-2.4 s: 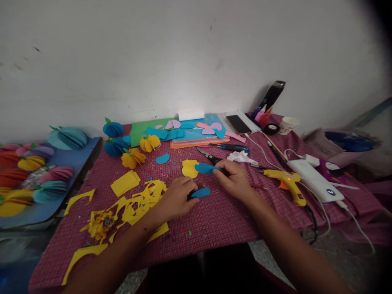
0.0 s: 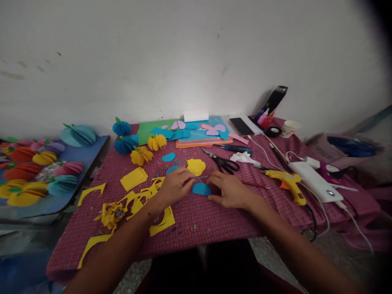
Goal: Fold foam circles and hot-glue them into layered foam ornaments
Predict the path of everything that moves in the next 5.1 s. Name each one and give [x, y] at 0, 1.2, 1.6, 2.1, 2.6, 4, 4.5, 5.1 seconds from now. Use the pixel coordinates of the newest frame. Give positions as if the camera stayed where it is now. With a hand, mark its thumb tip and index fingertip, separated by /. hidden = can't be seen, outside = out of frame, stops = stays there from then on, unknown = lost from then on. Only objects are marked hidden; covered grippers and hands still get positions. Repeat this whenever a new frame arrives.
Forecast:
folded blue foam circle: [202, 188] [205, 187] [205, 186] [205, 187] [203, 188] [202, 177] stops
left hand: [194, 179]/[197, 180] [200, 193]/[201, 195] [200, 192]/[201, 194] [199, 192]/[203, 193] [199, 195]/[201, 196] [195, 179]/[192, 183] stops
right hand: [211, 196]/[209, 188] [211, 192]/[210, 195] [211, 192]/[210, 193] [213, 190]/[209, 187] [212, 191]/[209, 192] [213, 192]/[208, 187] [212, 192]/[207, 188] [210, 193]/[202, 183]

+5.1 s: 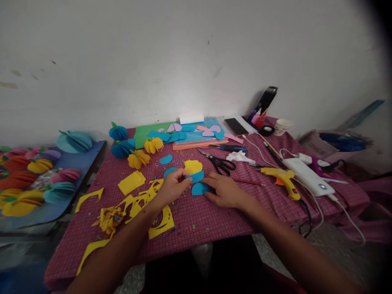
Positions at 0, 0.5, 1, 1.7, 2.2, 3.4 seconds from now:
folded blue foam circle: [196, 176] [196, 177] [197, 177] [196, 178] [198, 179] [203, 184]
left hand: [192, 178]/[189, 181] [193, 179]/[190, 180] [193, 179]/[189, 180] [192, 178]/[189, 180] [192, 180]/[190, 181] [196, 189]/[200, 187]
right hand: [207, 193]/[199, 183] [208, 193]/[201, 186] [208, 193]/[209, 191] [208, 188]/[212, 191] [209, 188]/[203, 185] [214, 185]/[207, 186]

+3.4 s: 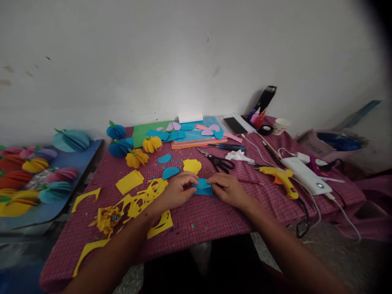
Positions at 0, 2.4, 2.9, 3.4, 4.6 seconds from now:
yellow hot glue gun: [281, 176] [236, 174] [226, 177] [225, 179] [214, 189]
left hand: [195, 189]/[199, 187] [194, 209]/[195, 213] [188, 205]/[189, 209] [181, 196]/[181, 200] [192, 192]/[195, 191]
right hand: [213, 184]/[206, 185] [234, 186]/[233, 185] [227, 188]/[224, 186] [226, 188]/[223, 187] [218, 197]/[220, 199]

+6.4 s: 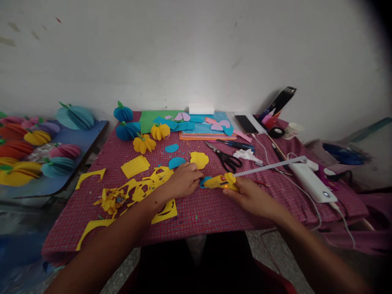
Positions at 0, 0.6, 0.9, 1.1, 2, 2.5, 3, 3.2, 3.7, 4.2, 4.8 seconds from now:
yellow hot glue gun: [223, 181] [223, 181] [223, 180] [223, 179] [227, 176] [230, 175] [234, 176] [236, 177] [240, 180] [241, 184] [234, 184]
right hand: [225, 190]/[225, 192] [225, 190]/[222, 190] [225, 188]/[224, 189] [224, 187]/[223, 188] [226, 183]/[225, 184] [230, 183]/[224, 180] [234, 184]/[230, 182] [235, 184]/[233, 185] [240, 189]/[240, 191] [242, 192]/[242, 195] [234, 193]/[232, 192]

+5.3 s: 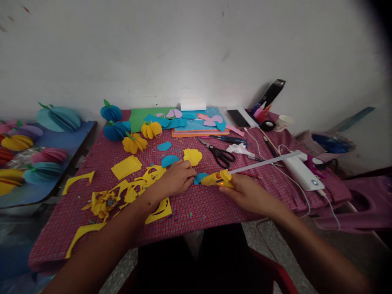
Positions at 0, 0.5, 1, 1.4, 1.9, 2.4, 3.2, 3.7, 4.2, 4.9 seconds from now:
yellow hot glue gun: [219, 179] [218, 178] [227, 177] [269, 166] [275, 166] [269, 168] [275, 171] stops
folded blue foam circle: hidden hidden hidden hidden hidden [181, 187] [178, 183] [199, 176] [203, 175] [204, 177]
left hand: [195, 178]/[196, 180] [195, 178]/[195, 180] [195, 177]/[196, 179] [194, 177]/[196, 179] [194, 176]/[197, 179] [193, 174]/[196, 176] [176, 178]/[174, 178] [195, 176]/[191, 175] [198, 176]/[201, 175] [199, 177]/[202, 176]
right hand: [221, 187]/[221, 189] [219, 187]/[219, 187] [228, 186]/[230, 187] [266, 172]/[269, 177] [275, 170]/[277, 180] [273, 173]/[274, 179] [220, 181]/[215, 181] [205, 176]/[205, 176] [210, 176]/[210, 179] [212, 177]/[212, 181]

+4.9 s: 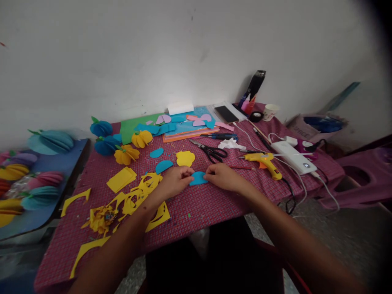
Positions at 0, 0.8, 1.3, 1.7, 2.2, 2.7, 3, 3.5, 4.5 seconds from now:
left hand: [192, 179]/[196, 176] [192, 179]/[195, 177] [191, 180]/[195, 178] [191, 180]/[195, 178] [191, 180]/[194, 179] [191, 180]/[195, 175] [192, 181]/[196, 183] stops
right hand: [206, 176]/[206, 180] [205, 177]/[206, 181] [204, 177]/[206, 180] [204, 177]/[206, 180] [204, 177]/[206, 180] [205, 177]/[206, 176] [205, 178]/[197, 178] stops

